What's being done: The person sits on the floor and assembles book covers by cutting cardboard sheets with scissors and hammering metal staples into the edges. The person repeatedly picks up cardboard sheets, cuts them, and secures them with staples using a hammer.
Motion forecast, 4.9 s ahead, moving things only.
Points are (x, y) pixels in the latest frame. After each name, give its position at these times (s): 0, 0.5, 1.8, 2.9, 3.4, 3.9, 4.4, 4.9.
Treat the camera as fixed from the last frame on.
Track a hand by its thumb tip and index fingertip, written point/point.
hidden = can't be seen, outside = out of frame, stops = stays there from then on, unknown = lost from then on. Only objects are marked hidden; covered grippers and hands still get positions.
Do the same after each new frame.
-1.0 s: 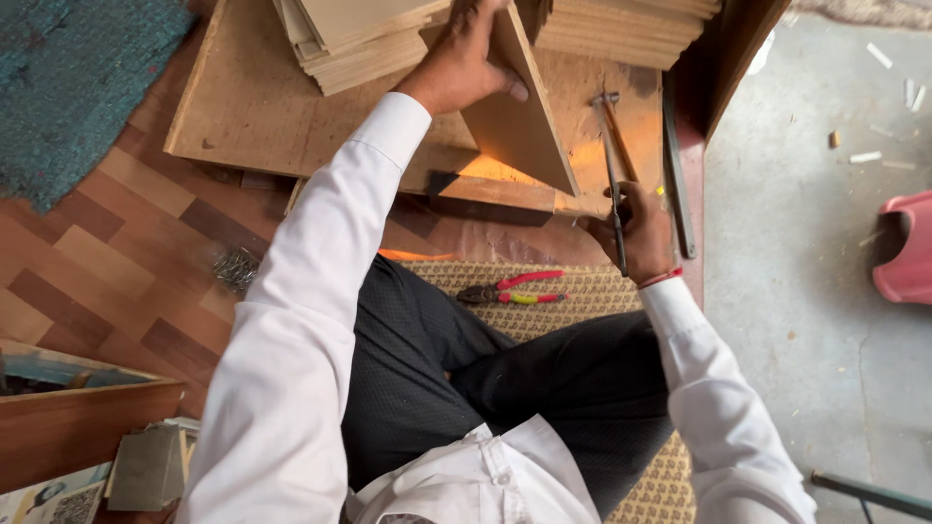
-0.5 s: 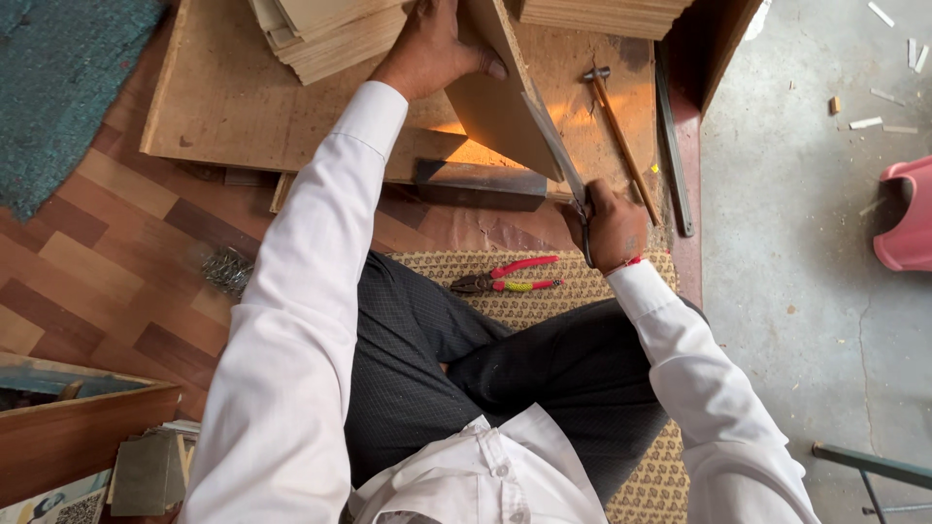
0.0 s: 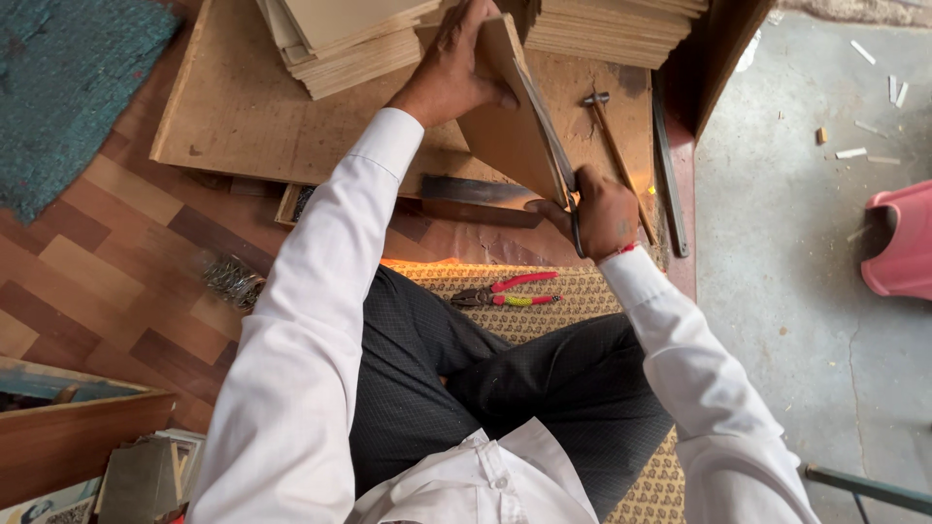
brown cardboard book cover: (510, 114) (503, 111) (533, 165) (490, 153) (495, 163) (501, 150) (502, 158) (515, 167)
large steel scissors with dark handles: (559, 163) (560, 136) (676, 324) hidden hidden hidden hidden hidden
left hand: (511, 103)/(497, 13) (522, 114)/(509, 39) (479, 119)/(480, 99) (435, 203)/(427, 167) (444, 203)/(443, 180) (408, 175)/(395, 160) (284, 317)/(284, 301) (306, 298)/(302, 293)
right hand: (528, 208)/(578, 187) (523, 194)/(579, 174) (685, 364)/(699, 355) (543, 221)/(547, 198) (536, 219)/(546, 197) (560, 213)/(555, 194) (564, 216)/(558, 196) (558, 208)/(567, 197)

